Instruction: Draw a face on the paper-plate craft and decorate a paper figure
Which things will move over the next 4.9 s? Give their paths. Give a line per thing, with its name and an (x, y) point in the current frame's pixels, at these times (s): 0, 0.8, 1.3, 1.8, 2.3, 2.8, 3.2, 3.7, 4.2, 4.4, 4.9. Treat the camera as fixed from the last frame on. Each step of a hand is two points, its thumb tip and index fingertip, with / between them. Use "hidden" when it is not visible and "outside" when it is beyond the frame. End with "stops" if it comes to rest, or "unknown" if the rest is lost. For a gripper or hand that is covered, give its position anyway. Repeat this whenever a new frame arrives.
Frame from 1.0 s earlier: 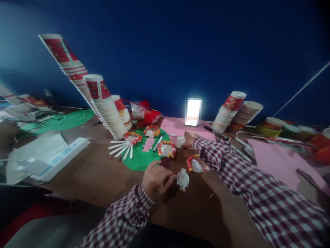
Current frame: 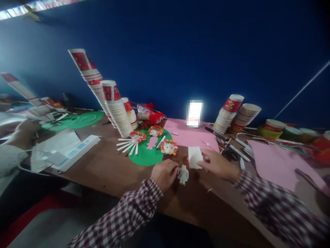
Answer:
white paper figure cutout: (184, 175) (179, 181) (180, 180) (178, 180) (179, 181) (191, 189) stops
white rectangular paper piece: (195, 157) (197, 186) (194, 185) (192, 185) (191, 184) (196, 183) stops
left hand: (178, 167)/(179, 168) (177, 177)/(181, 169) (177, 178)/(180, 170) (178, 185)/(178, 170) (180, 170)/(182, 168) (191, 180)/(193, 172) (191, 179)/(193, 173) (190, 179)/(192, 170) stops
right hand: (198, 162)/(197, 158) (204, 198)/(198, 191) (200, 199)/(194, 189) (200, 197)/(192, 191) (199, 197)/(192, 191) (201, 198)/(198, 199) (200, 198)/(198, 195) (202, 198)/(195, 192) stops

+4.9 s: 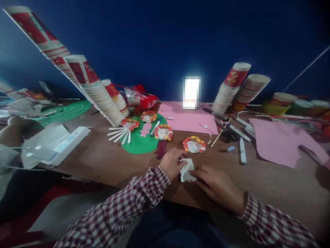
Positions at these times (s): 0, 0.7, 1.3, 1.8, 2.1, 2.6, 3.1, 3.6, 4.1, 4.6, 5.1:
left hand: (185, 162)/(187, 156) (186, 162)/(184, 164) (187, 162)/(186, 165) (186, 163)/(186, 164) (186, 163)/(186, 164) (184, 162)/(186, 164) (184, 163)/(187, 163) (184, 165)/(188, 163) (185, 169)/(188, 166) stops
right hand: (198, 180)/(190, 174) (197, 180)/(190, 175) (197, 180)/(190, 174) (197, 180)/(190, 175) (197, 181)/(190, 175) (192, 172)/(188, 166) (192, 171)/(189, 166) (193, 172)/(189, 165) (197, 167)/(187, 164) (195, 172)/(188, 164) (195, 172)/(189, 163)

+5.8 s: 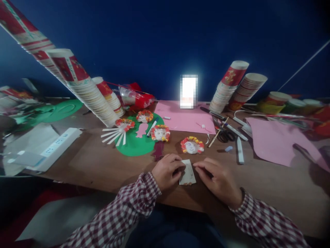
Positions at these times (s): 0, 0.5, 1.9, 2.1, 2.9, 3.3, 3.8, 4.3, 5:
white marker pen: (240, 150) (240, 150) (243, 151) (243, 151) (259, 161) (233, 175) (206, 199) (208, 197) (208, 195)
left hand: (181, 171)/(186, 167) (183, 171)/(186, 167) (182, 171)/(186, 167) (182, 172)/(186, 166) (179, 172)/(186, 171) (180, 173)/(186, 171) (182, 174)/(186, 171) (185, 177)/(188, 172) (184, 176)/(188, 170)
right hand: (198, 170)/(193, 167) (220, 182)/(212, 173) (241, 151)/(244, 147) (242, 153)/(243, 151) (256, 163)/(250, 157) (230, 177)/(224, 170) (203, 194)/(197, 194) stops

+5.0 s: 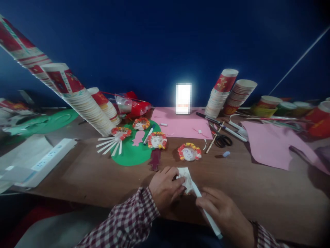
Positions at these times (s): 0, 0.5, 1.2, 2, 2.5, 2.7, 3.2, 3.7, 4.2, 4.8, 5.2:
white paper figure cutout: (186, 183) (186, 182) (186, 184) (185, 184) (185, 184) (185, 184) (185, 184) (185, 183) (186, 184) (188, 184) (195, 177)
white marker pen: (205, 209) (202, 204) (211, 182) (213, 186) (213, 185) (212, 175) stops
left hand: (182, 186)/(186, 179) (184, 187)/(186, 179) (185, 188)/(186, 180) (177, 176)/(180, 172) (177, 176)/(179, 171) (178, 177)/(180, 171) (179, 173)/(181, 166) (180, 171)/(183, 169) (182, 171)/(183, 170) (185, 169)/(184, 169) (195, 171)/(192, 169)
right hand: (202, 203)/(196, 205) (203, 202)/(196, 204) (220, 180)/(206, 175) (222, 180)/(204, 172) (220, 181)/(204, 171) (219, 181)/(204, 170) (219, 181)/(207, 167) (201, 190)/(188, 182) (200, 191)/(189, 182) (196, 184)/(192, 178) (200, 174)/(196, 172)

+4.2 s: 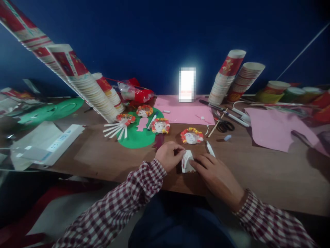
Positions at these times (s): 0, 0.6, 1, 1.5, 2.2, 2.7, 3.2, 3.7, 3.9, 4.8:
white paper figure cutout: (188, 163) (190, 160) (197, 155) (196, 153) (192, 131) (189, 128) stops
black-handled scissors: (223, 125) (223, 125) (223, 125) (223, 125) (223, 122) (223, 116) (200, 131) (201, 132) (200, 132) (203, 130)
left hand: (185, 152)/(185, 152) (188, 148)/(187, 149) (196, 149)/(194, 149) (196, 146)/(192, 148) (193, 123)/(188, 128) (189, 122)/(185, 127) stops
right hand: (201, 169)/(190, 162) (198, 160)/(194, 156) (201, 152)/(198, 151) (202, 152)/(197, 150) (225, 124)/(228, 125) (223, 121)/(218, 113) (197, 137)/(194, 127) (198, 139)/(194, 130) stops

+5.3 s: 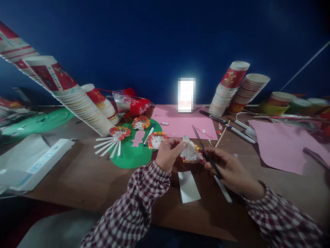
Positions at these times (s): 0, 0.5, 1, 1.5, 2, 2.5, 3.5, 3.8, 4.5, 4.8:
black-handled scissors: (206, 153) (206, 153) (205, 153) (203, 156) stops
right hand: (203, 164)/(199, 150) (203, 164)/(198, 151) (202, 164)/(198, 152) (200, 165)/(195, 153) (200, 166)/(194, 154) (200, 166)/(194, 154) (201, 166)/(193, 157) (199, 166)/(191, 157) (196, 167)/(189, 157) (196, 166)/(190, 158)

